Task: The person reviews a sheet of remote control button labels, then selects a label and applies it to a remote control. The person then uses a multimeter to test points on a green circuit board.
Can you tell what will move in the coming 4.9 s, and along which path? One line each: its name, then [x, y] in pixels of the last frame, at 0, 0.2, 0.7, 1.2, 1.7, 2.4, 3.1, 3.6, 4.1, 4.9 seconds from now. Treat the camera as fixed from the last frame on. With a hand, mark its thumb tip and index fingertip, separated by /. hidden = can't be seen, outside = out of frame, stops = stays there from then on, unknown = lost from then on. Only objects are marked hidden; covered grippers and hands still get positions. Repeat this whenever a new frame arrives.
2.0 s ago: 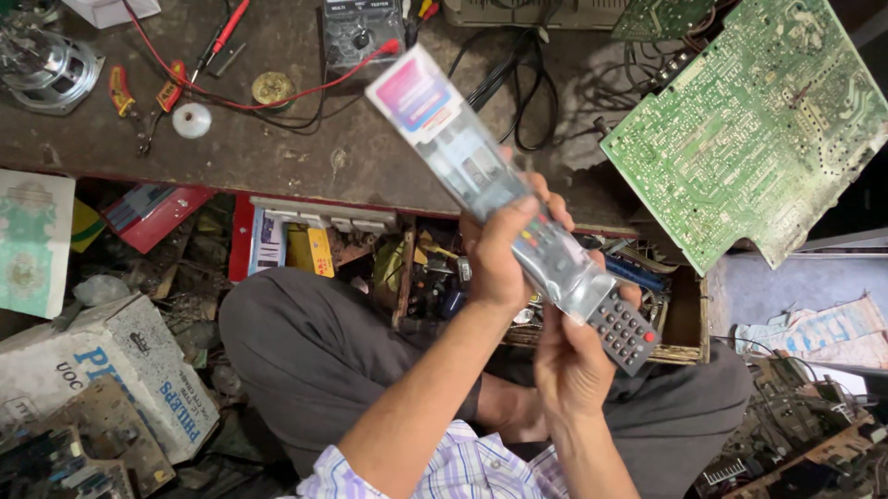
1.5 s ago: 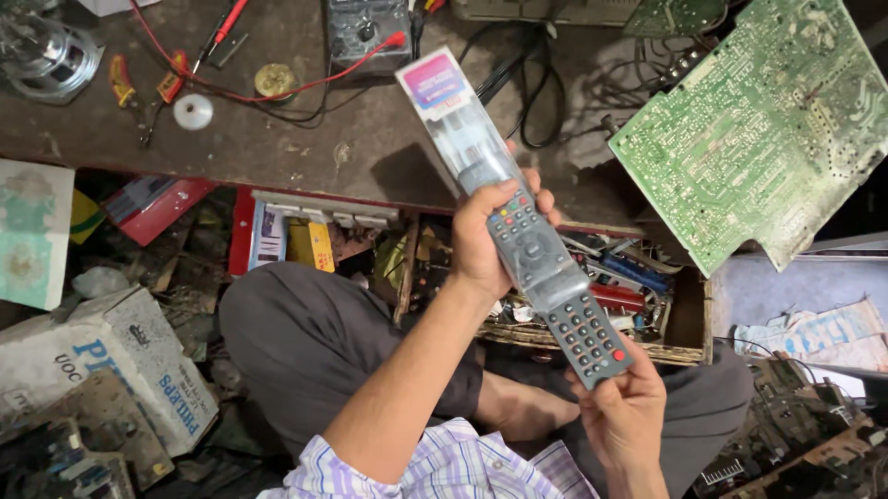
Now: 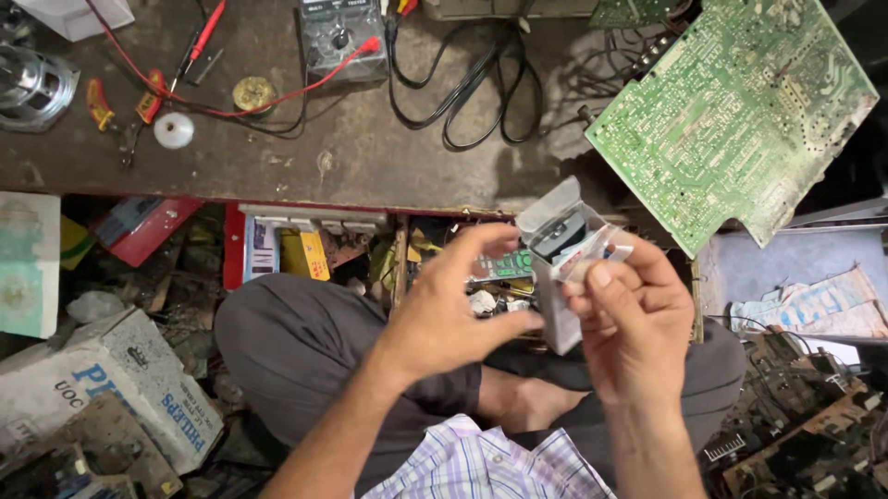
dark grey remote control: [561, 238] [551, 247] [552, 276] [549, 252] hidden hidden hidden hidden hidden hidden
clear plastic remote box with printed insert: [566, 266] [551, 255] [552, 283] [549, 256] [535, 241] [534, 244] [536, 243] [532, 247] [541, 241] [540, 245]
left hand: [529, 321]/[509, 238] [534, 293]/[528, 235] [517, 307]/[522, 251] [538, 279]/[519, 208] [535, 213]/[532, 195] [541, 206]/[535, 182] [541, 205]/[537, 185] [540, 201]/[539, 175] [546, 223]/[513, 178] [542, 202]/[513, 174]
right hand: [601, 273]/[606, 237] [583, 295]/[594, 262] [540, 310]/[557, 257] [552, 288]/[553, 239] [601, 192]/[587, 186] [590, 210]/[585, 181] [589, 193]/[576, 169] [580, 221]/[573, 188] [588, 195]/[581, 177] [590, 205]/[579, 179]

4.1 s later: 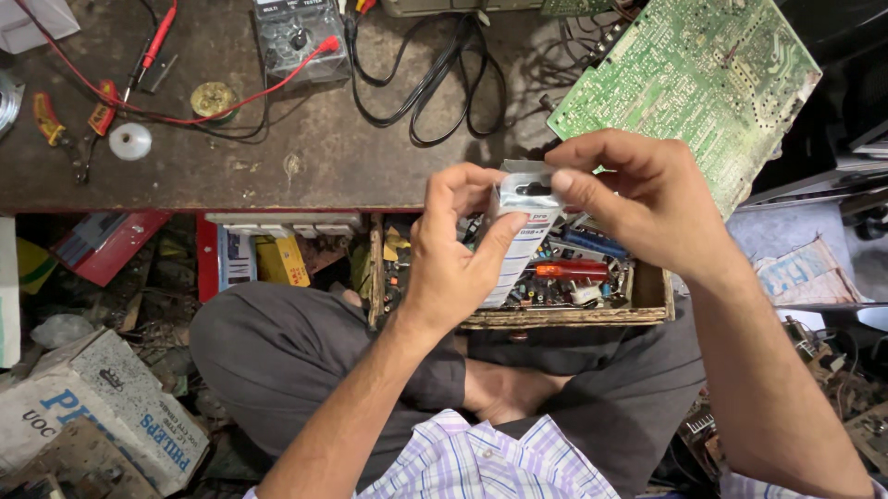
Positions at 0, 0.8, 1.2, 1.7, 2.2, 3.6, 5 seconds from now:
clear plastic remote box with printed insert: [519, 233] [518, 237] [513, 239] [522, 234] [522, 248] [511, 257] [513, 210]
left hand: [523, 215]/[488, 171] [518, 194]/[487, 166] [512, 203]/[506, 154] [515, 220]/[495, 186] [504, 246]/[505, 234] [488, 269]/[497, 260] [494, 298]/[432, 234]
right hand: [563, 184]/[555, 166] [565, 195]/[554, 169] [558, 205]/[546, 175] [564, 190]/[555, 167] [567, 204]/[555, 187] [550, 296]/[531, 247] [519, 221]/[549, 159]

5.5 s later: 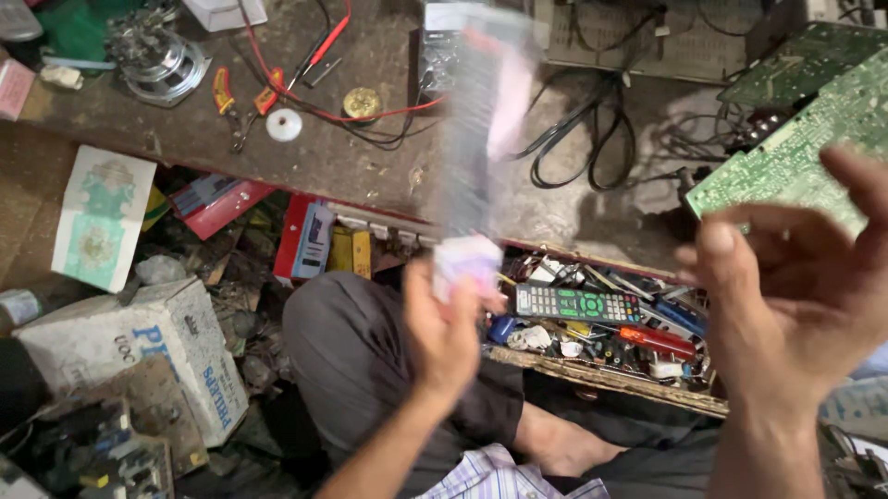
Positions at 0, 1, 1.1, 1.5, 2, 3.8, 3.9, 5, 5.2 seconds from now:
dark grey remote control: [472, 152] [345, 7] [345, 7] [345, 7] [345, 7] [345, 7] [345, 7] [345, 7] hidden
clear plastic remote box with printed insert: [479, 155] [360, 24] stops
large green circuit board: [812, 159] [794, 211] [796, 211] [795, 207] [709, 245] [694, 231] stops
red multimeter probe: [329, 42] [329, 42] [329, 42] [329, 42] hidden hidden hidden [823, 491] [758, 450]
black multimeter probe: [308, 55] hidden hidden hidden hidden hidden hidden [818, 483] [755, 437]
wooden drawer of tools and parts: [604, 326] [604, 326] [604, 326] [604, 326] [604, 326] [604, 326] [604, 326] [601, 360] [597, 346]
left hand: [465, 276]/[455, 250] [708, 374]/[698, 327] [738, 358]/[720, 298] [664, 273]/[672, 226] [561, 235]/[579, 194] outside [290, 11]/[282, 24] [541, 393]/[532, 394] [541, 351]/[529, 360]
right hand: [714, 228]/[815, 170] outside outside outside outside/[831, 366] unknown

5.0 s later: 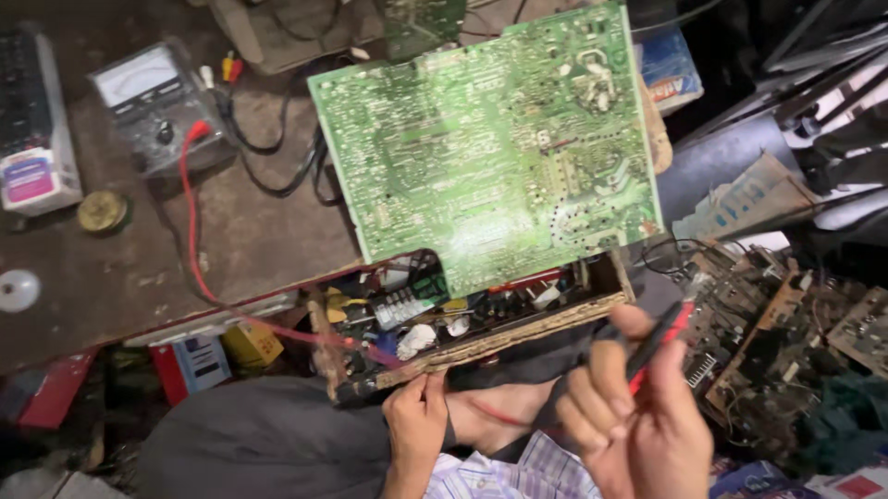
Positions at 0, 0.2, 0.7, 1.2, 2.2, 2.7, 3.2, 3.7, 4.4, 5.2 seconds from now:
red multimeter probe: [662, 347] [639, 315] [610, 273] [660, 257] [657, 250] [607, 253] [566, 240] [553, 237] [551, 227] [551, 227]
black multimeter probe: [652, 344] [625, 309] [591, 280] [543, 250] [471, 188] [503, 182] [471, 183] [464, 181] [453, 173] [461, 179]
wooden drawer of tools and parts: [469, 322] [468, 305] [395, 255] stops
left hand: [439, 383]/[435, 385] [425, 340]/[421, 354] [563, 334]/[575, 284] [533, 223]/[541, 198] [502, 183]/[494, 172] [528, 177]/[518, 168] [499, 180]/[484, 170] [493, 179]/[480, 167] [482, 168]/[466, 160] [490, 176]/[483, 165]
right hand: [682, 343]/[627, 309] [634, 320]/[602, 285] [595, 282]/[583, 267] [664, 261]/[645, 226] [654, 251]/[649, 239] [589, 219]/[591, 203] [556, 213]/[561, 204] [539, 209]/[546, 199] [539, 202]/[550, 195] [539, 197]/[547, 189]

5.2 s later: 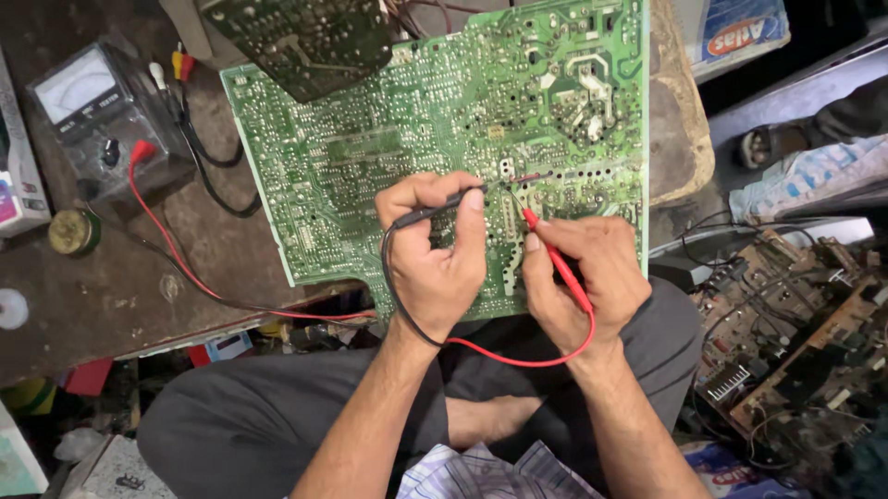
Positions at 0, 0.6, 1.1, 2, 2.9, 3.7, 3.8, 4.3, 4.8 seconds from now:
right hand: [538, 229]/[545, 225] [533, 232]/[541, 223] [531, 236]/[537, 228] [525, 237]/[528, 230] [539, 235]/[548, 229] [525, 235]/[532, 224] [525, 234]/[530, 222] [520, 238]/[524, 228] [519, 238]/[526, 226]

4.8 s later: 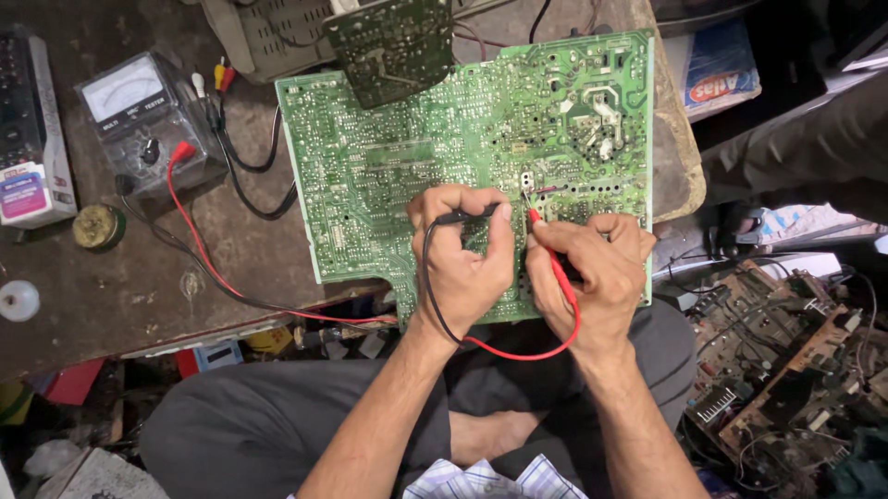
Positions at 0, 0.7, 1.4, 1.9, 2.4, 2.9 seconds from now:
red multimeter probe: [554, 258] [583, 286] [653, 265] [557, 265] [506, 328] [420, 371]
black multimeter probe: [465, 215] [456, 213] [412, 231] [470, 211] [470, 375] hidden
left hand: [502, 208]/[479, 204] [494, 203]/[469, 202] [441, 213]/[425, 201] [499, 203]/[475, 197] [488, 385]/[488, 359] [97, 451]/[125, 426]
right hand: [533, 242]/[540, 230] [563, 263]/[575, 250] [641, 247]/[658, 231] [540, 245]/[550, 233] [473, 384]/[482, 338] [428, 386]/[431, 347]

